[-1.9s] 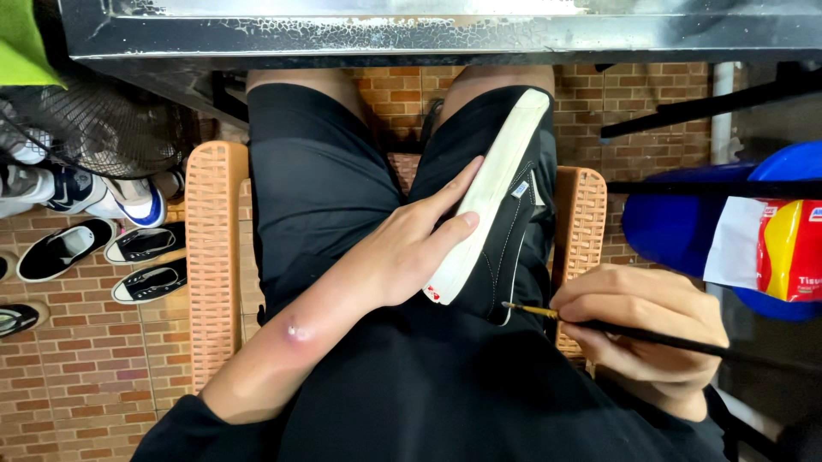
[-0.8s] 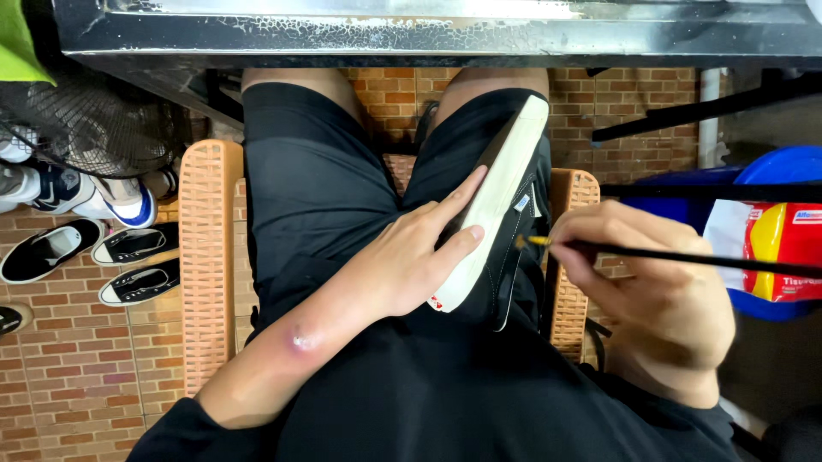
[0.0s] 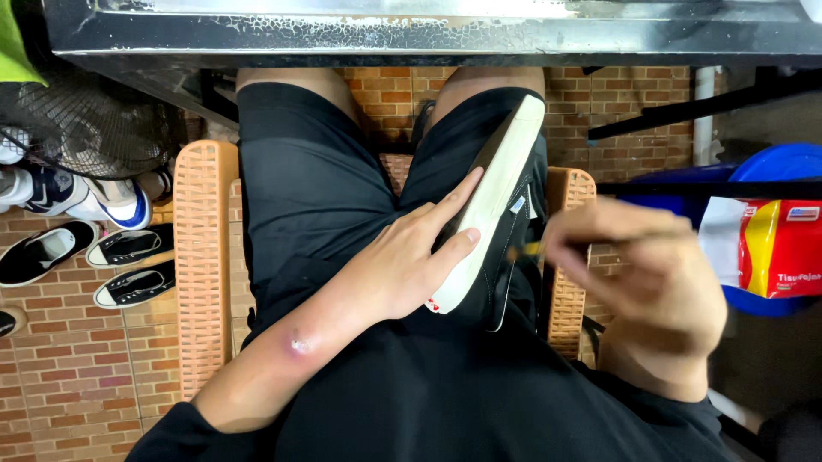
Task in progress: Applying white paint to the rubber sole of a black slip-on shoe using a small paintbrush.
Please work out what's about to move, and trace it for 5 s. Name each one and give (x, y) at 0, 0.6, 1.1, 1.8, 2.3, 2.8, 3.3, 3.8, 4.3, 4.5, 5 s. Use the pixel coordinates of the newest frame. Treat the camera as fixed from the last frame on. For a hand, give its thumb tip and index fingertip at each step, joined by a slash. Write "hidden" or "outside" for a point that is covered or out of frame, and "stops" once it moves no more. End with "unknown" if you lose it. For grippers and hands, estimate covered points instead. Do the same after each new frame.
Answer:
thin black-handled paintbrush: (629, 240) (650, 256) (631, 326) (674, 278) (642, 271) (782, 106) outside (772, 73) (674, 238) (671, 249) (672, 252)
left hand: (474, 229)/(481, 167) (471, 227)/(478, 168) (472, 228)/(479, 167) (476, 233)/(482, 170) (475, 234)/(482, 172) (456, 229)/(471, 170) (464, 231)/(474, 170) (463, 217)/(475, 159) (470, 227)/(479, 164) stops
right hand: (549, 255)/(547, 249) (552, 256)/(549, 249) (537, 308)/(536, 299) (538, 282)/(543, 272) (535, 282)/(546, 267) (743, 80)/(729, 96) outside (723, 55)/(707, 71) (557, 238)/(561, 234) (548, 239)/(554, 230) (552, 248)/(553, 239)

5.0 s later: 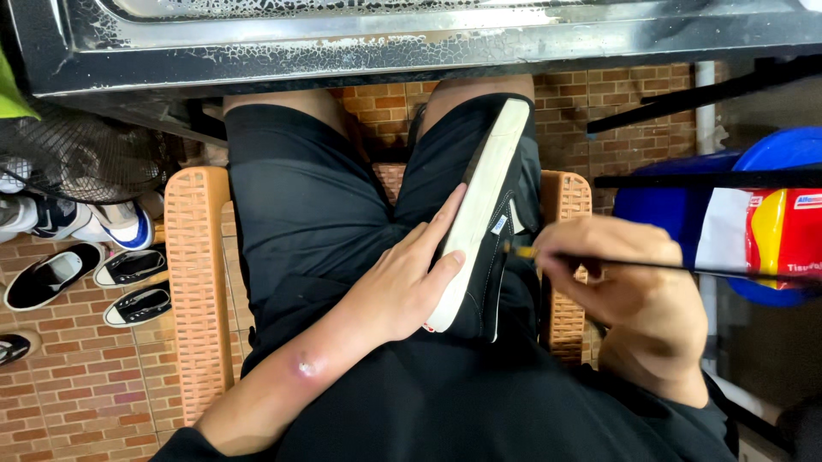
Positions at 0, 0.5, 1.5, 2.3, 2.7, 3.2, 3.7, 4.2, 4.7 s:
thin black-handled paintbrush: (658, 267) (664, 247) (655, 268) (730, 157) outside outside outside outside (662, 268)
left hand: (457, 249)/(462, 182) (456, 251)/(463, 183) (464, 252)/(469, 185) (494, 226)/(473, 173) (494, 224)/(462, 166) (491, 219)/(451, 144) (480, 220)/(458, 126) (487, 204)/(451, 135) (491, 213)/(461, 140)
right hand: (537, 265)/(537, 256) (545, 252)/(543, 243) (537, 277)/(537, 270) (656, 142)/(641, 146) outside outside outside outside (557, 250)/(557, 247)

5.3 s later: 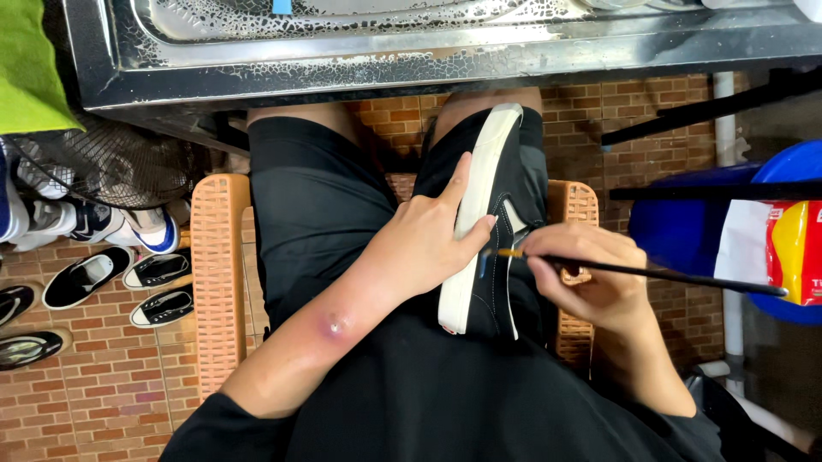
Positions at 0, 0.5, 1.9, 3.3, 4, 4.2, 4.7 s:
thin black-handled paintbrush: (632, 271) (626, 299) (617, 314) outside (739, 38) (634, 267) (623, 291)
right hand: (522, 258)/(521, 254) (517, 269)/(513, 270) (515, 294)/(509, 289) outside (710, 30)/(710, 43) (559, 261)/(563, 261) (518, 293)/(520, 291)

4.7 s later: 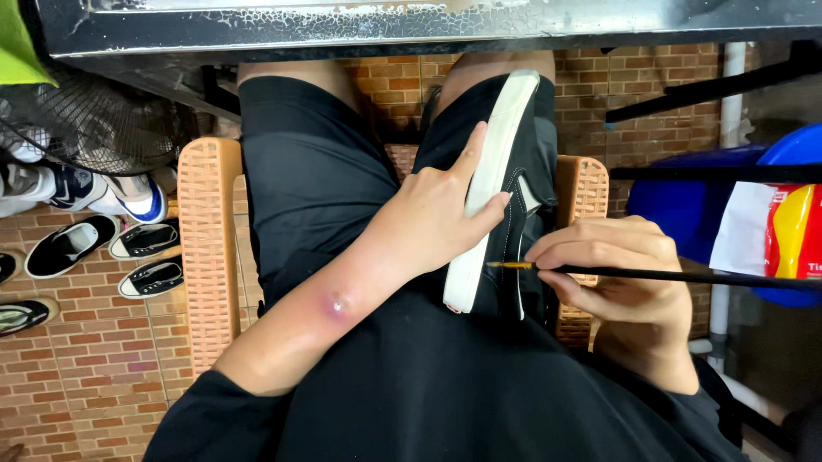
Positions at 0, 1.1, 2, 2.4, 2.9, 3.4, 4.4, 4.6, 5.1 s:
thin black-handled paintbrush: (649, 273) (658, 265) (658, 252) outside outside (659, 274) (629, 299) (650, 264) (639, 286)
right hand: (533, 272)/(535, 270) (533, 267)/(536, 262) (545, 252)/(540, 243) outside outside (551, 261)/(563, 263) (529, 289)/(531, 282) (535, 256)/(541, 245) (533, 267)/(537, 263)

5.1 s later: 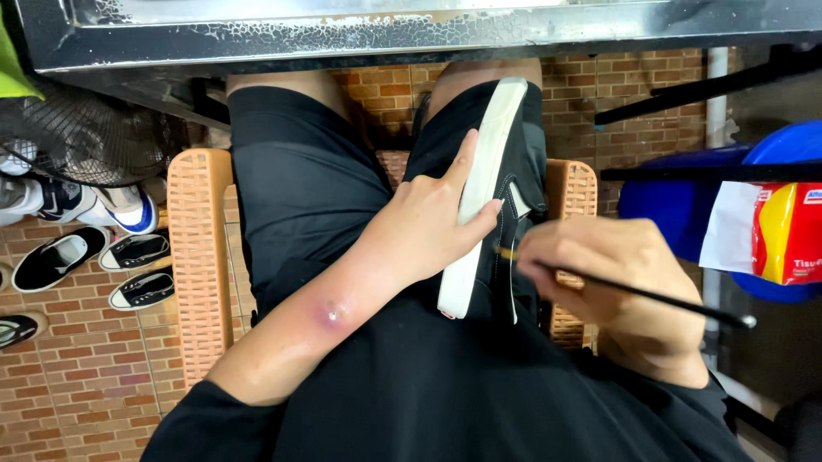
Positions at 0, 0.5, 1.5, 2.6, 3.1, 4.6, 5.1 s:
thin black-handled paintbrush: (622, 287) (638, 264) (665, 241) (641, 300) (594, 327) (792, 127) outside
left hand: (498, 204)/(471, 128) (497, 206)/(470, 128) (500, 202)/(473, 126) (501, 203)/(474, 126) (503, 204)/(475, 127) (479, 151)/(476, 140) (456, 174)/(465, 161)
right hand: (518, 270)/(522, 267) (524, 251)/(530, 247) (544, 222)/(551, 216) (530, 289)/(531, 281) (522, 297)/(526, 297) (758, 105)/(748, 107) outside

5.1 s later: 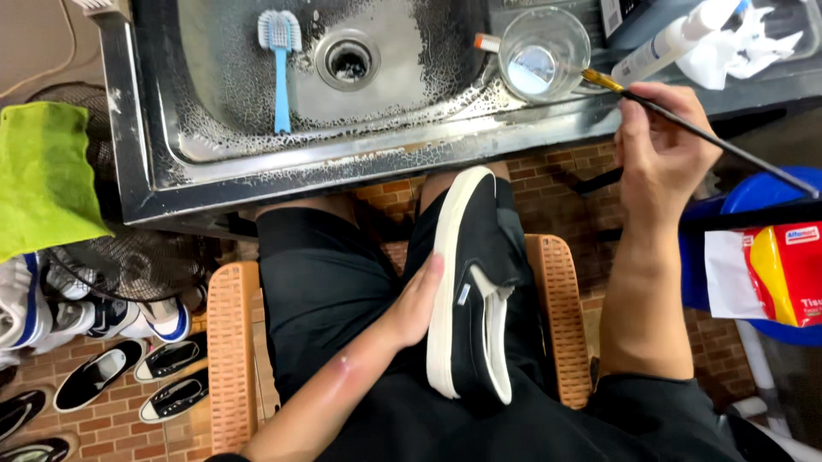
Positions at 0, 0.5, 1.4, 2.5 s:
black slip-on shoe with white sole: (470, 285) (406, 244) (397, 260) (398, 260)
thin black-handled paintbrush: (696, 131) (625, 61) (511, 284) (513, 322)
left hand: (434, 261)/(445, 247) (363, 254)/(398, 226) (364, 268)/(382, 223) (367, 266)/(378, 217)
right hand: (628, 96)/(628, 91) (559, 76)/(564, 72) (436, 271)/(441, 267) (417, 305)/(419, 302)

